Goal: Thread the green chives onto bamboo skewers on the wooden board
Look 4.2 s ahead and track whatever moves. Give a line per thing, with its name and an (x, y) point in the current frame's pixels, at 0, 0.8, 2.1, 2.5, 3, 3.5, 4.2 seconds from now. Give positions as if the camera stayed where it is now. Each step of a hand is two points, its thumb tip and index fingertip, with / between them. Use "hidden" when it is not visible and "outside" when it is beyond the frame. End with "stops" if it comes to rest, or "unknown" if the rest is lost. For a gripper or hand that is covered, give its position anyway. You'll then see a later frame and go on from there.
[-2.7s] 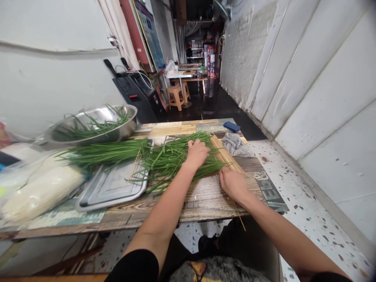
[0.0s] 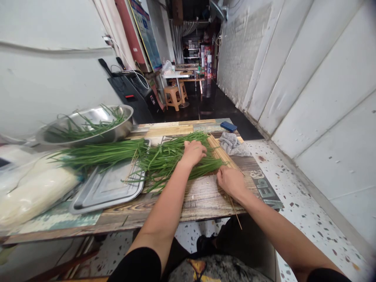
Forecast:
bamboo skewer threaded with chives: (209, 166) (209, 164) (208, 164) (209, 164) (207, 166) (207, 159) (204, 150)
pile of loose green chives: (169, 156) (169, 156) (169, 156) (169, 156) (180, 154) (180, 154) (167, 154)
left hand: (206, 154)/(205, 155) (212, 151)/(212, 153) (198, 151)/(198, 153) (203, 152)/(203, 155) (194, 148)/(190, 134) (193, 143)/(190, 134) (183, 167)/(182, 167)
right hand: (220, 170)/(222, 174) (220, 169)/(222, 172) (221, 169)/(223, 172) (221, 169)/(222, 172) (221, 169)/(223, 173) (219, 165)/(220, 168) (216, 151)/(219, 152)

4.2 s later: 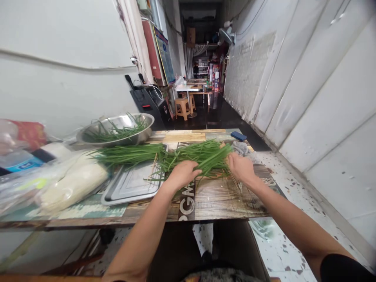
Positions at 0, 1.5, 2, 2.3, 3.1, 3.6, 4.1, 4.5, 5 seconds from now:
bamboo skewer threaded with chives: (219, 156) (222, 164) (221, 162) (220, 162) (222, 165) (222, 163) stops
left hand: (201, 169)/(199, 170) (198, 169)/(200, 154) (209, 161)/(209, 157) (212, 158)/(211, 155) (218, 157)/(218, 157) (215, 154)/(217, 154) (217, 151)/(218, 153) (218, 150)/(218, 152) (218, 151)/(220, 151)
right hand: (231, 157)/(232, 158) (233, 166)/(234, 171) (234, 164)/(233, 167) (233, 165)/(233, 166) (234, 166)/(234, 168) (232, 165)/(232, 167) (232, 164)/(229, 164) stops

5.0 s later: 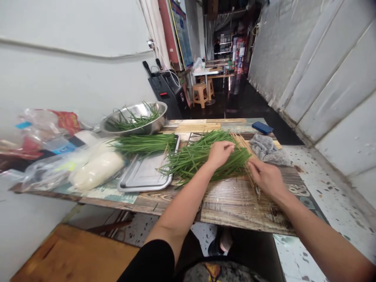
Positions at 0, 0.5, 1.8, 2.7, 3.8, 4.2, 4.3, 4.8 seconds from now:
left hand: (233, 147)/(236, 147) (229, 151)/(227, 151) (232, 149)/(235, 147) (228, 154)/(224, 155) (211, 136)/(210, 134) (230, 146)/(232, 145) stops
right hand: (250, 165)/(247, 162) (251, 169)/(252, 172) (250, 166)/(248, 167) (250, 169)/(251, 173) (250, 166)/(248, 167) stops

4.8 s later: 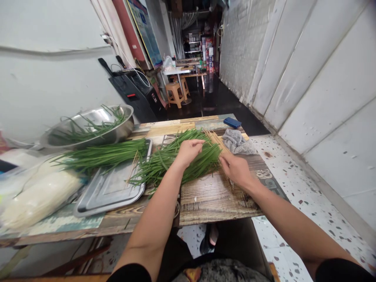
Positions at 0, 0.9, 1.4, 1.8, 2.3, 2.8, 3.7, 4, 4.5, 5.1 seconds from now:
left hand: (202, 147)/(206, 143) (201, 147)/(206, 143) (195, 142)/(198, 142) (198, 154)/(197, 154) (202, 149)/(203, 152) (202, 147)/(208, 146) (203, 147)/(208, 146) (205, 150)/(212, 148) (198, 153)/(198, 155) (205, 147)/(206, 150)
right hand: (221, 159)/(220, 159) (221, 159)/(220, 160) (222, 161)/(223, 163) (223, 163)/(225, 166) (223, 162)/(224, 166) (221, 159)/(221, 161) (222, 160)/(222, 163) (222, 160)/(222, 162) (223, 163)/(225, 167) (221, 161)/(223, 165)

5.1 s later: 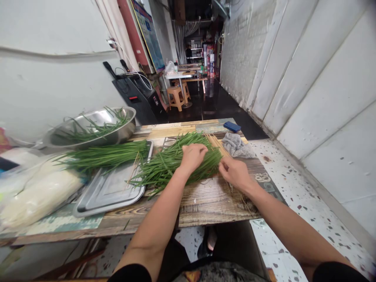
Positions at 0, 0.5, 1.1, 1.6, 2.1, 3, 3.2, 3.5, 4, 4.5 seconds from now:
left hand: (206, 150)/(207, 153) (206, 148)/(208, 151) (202, 150)/(207, 150) (195, 155)/(194, 156) (203, 149)/(205, 152) (204, 152)/(208, 150) (208, 150)/(209, 150) (206, 148)/(207, 149) stops

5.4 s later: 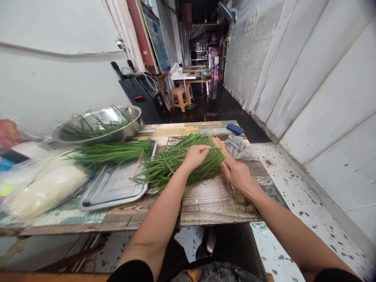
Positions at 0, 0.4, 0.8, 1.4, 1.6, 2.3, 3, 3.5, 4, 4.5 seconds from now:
left hand: (207, 150)/(211, 148) (208, 150)/(212, 149) (207, 149)/(210, 151) (200, 152)/(199, 154) (199, 153)/(199, 153) (204, 151)/(206, 150) (208, 154)/(210, 151) (207, 148)/(210, 150) stops

